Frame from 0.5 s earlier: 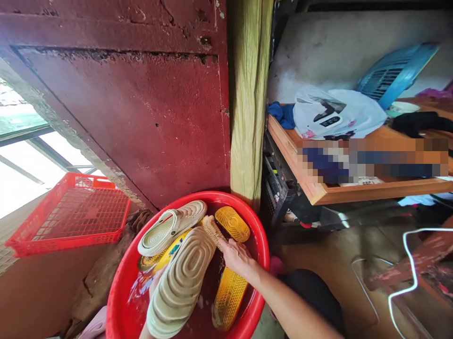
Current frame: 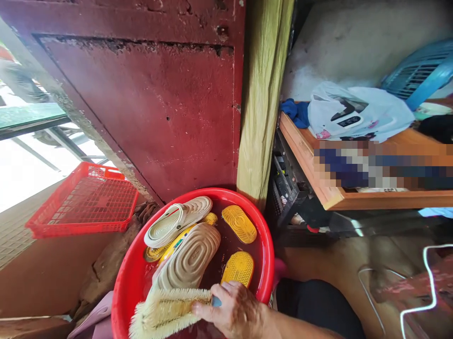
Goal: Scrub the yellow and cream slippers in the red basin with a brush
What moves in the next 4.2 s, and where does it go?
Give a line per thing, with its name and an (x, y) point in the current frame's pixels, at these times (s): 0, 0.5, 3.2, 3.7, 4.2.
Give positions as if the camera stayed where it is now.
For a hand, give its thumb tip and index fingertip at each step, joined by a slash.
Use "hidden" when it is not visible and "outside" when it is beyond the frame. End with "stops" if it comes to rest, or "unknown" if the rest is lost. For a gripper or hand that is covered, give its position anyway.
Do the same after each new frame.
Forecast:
scrub brush with blue handle: (177, 309) (225, 241) (222, 254) (225, 239) (227, 228)
cream clog slipper: hidden (195, 282) (196, 278) (201, 278) (205, 278)
right hand: (212, 311)/(194, 304) (231, 253)/(225, 239) (225, 269)/(220, 250) (231, 263)/(222, 247) (238, 245)/(229, 230)

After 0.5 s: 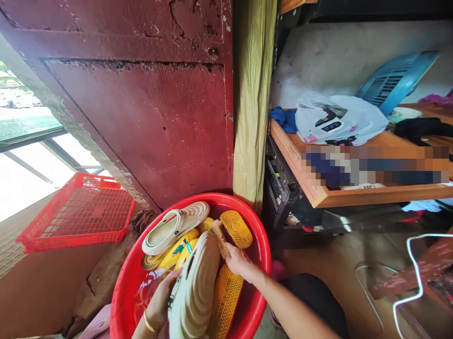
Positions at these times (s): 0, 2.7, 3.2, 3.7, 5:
scrub brush with blue handle: (223, 245) (221, 257) (223, 243) (225, 232) (238, 227)
cream clog slipper: (195, 287) (196, 284) (200, 284) (205, 284) (209, 271)
right hand: (229, 257)/(223, 243) (224, 272)/(218, 254) (230, 267)/(220, 251) (236, 248)/(226, 234) (238, 238)/(241, 228)

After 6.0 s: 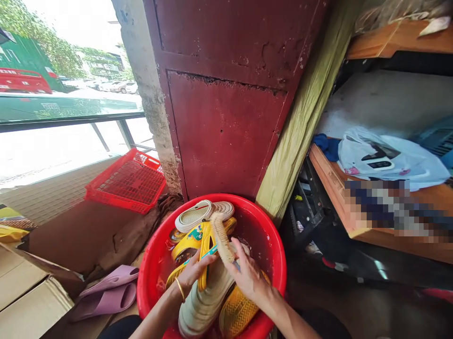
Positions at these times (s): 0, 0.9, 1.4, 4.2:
scrub brush with blue handle: (225, 247) (244, 236) (243, 233) (238, 269)
small yellow cartoon slipper: (207, 252) (220, 249) (217, 252) (225, 248)
left hand: (215, 254)/(218, 249) (223, 266)/(225, 254) (214, 262)/(219, 256) (222, 250)/(220, 244)
right hand: (230, 268)/(229, 241) (249, 256)/(238, 242) (249, 250)/(243, 237) (232, 264)/(226, 267)

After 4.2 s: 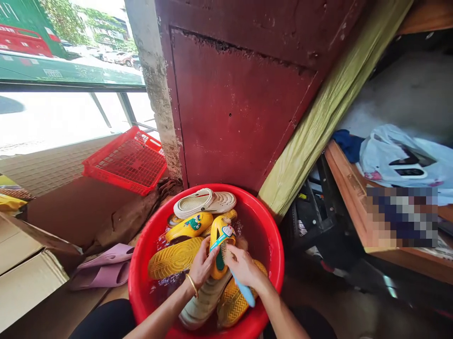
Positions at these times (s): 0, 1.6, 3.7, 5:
scrub brush with blue handle: (234, 266) (238, 253) (252, 235) (231, 240)
cream clog slipper: (204, 202) (212, 210) (203, 251) (201, 249)
small yellow cartoon slipper: (222, 243) (243, 291) stops
left hand: (219, 246)/(217, 238) (202, 218)/(199, 220) (200, 273)/(221, 252) (205, 242)/(208, 246)
right hand: (228, 261)/(222, 264) (245, 266)/(235, 251) (255, 245)/(249, 235) (239, 262)/(228, 246)

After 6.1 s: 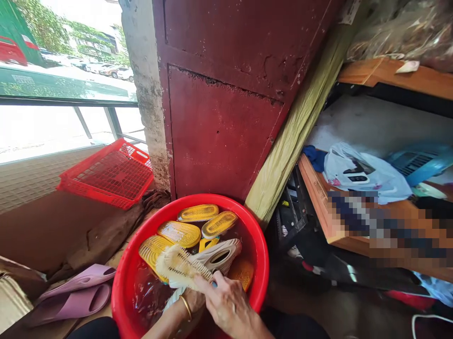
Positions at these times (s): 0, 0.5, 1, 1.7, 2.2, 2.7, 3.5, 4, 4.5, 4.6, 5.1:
scrub brush with blue handle: (188, 270) (222, 250) (233, 245) (233, 240) (234, 249) (237, 250) (236, 242) (224, 242) (225, 242) (206, 264) (219, 245)
cream clog slipper: (202, 258) (201, 259) (209, 244) (168, 227) (167, 234) stops
small yellow cartoon slipper: (209, 245) (209, 245) (209, 245) (209, 245) (209, 250) (212, 237) (210, 258) (204, 255) (201, 257) (204, 256) (209, 255)
right hand: (211, 294)/(196, 276) (235, 268)/(226, 252) (240, 262)/(233, 246) (240, 262)/(235, 249) (242, 268)/(235, 255) (240, 268)/(235, 254) (238, 261)/(233, 249) (232, 267)/(224, 249) (229, 269)/(221, 254) (222, 278)/(214, 259) (229, 271)/(223, 253)

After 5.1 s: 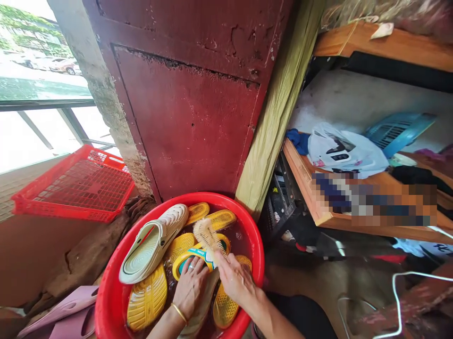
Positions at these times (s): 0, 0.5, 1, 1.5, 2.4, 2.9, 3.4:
scrub brush with blue handle: (211, 244) (201, 264) (227, 244) (249, 238) (228, 239) (232, 242) (221, 252)
cream clog slipper: (200, 306) (200, 306) (200, 306) (200, 306) (200, 306) (207, 279) (213, 273)
small yellow cartoon slipper: (200, 257) (206, 254) (206, 255) (206, 252) (185, 244) stops
left hand: (207, 277)/(212, 276) (209, 287)/(219, 271) (212, 288)/(221, 271) (211, 275)/(213, 268) (183, 257)/(186, 249) (193, 291)/(191, 265) (189, 289)/(187, 260)
right hand: (223, 269)/(215, 252) (224, 280)/(210, 265) (237, 264)/(228, 251) (257, 254)/(249, 244) (235, 257)/(229, 246) (235, 260)/(232, 246) (233, 277)/(223, 262)

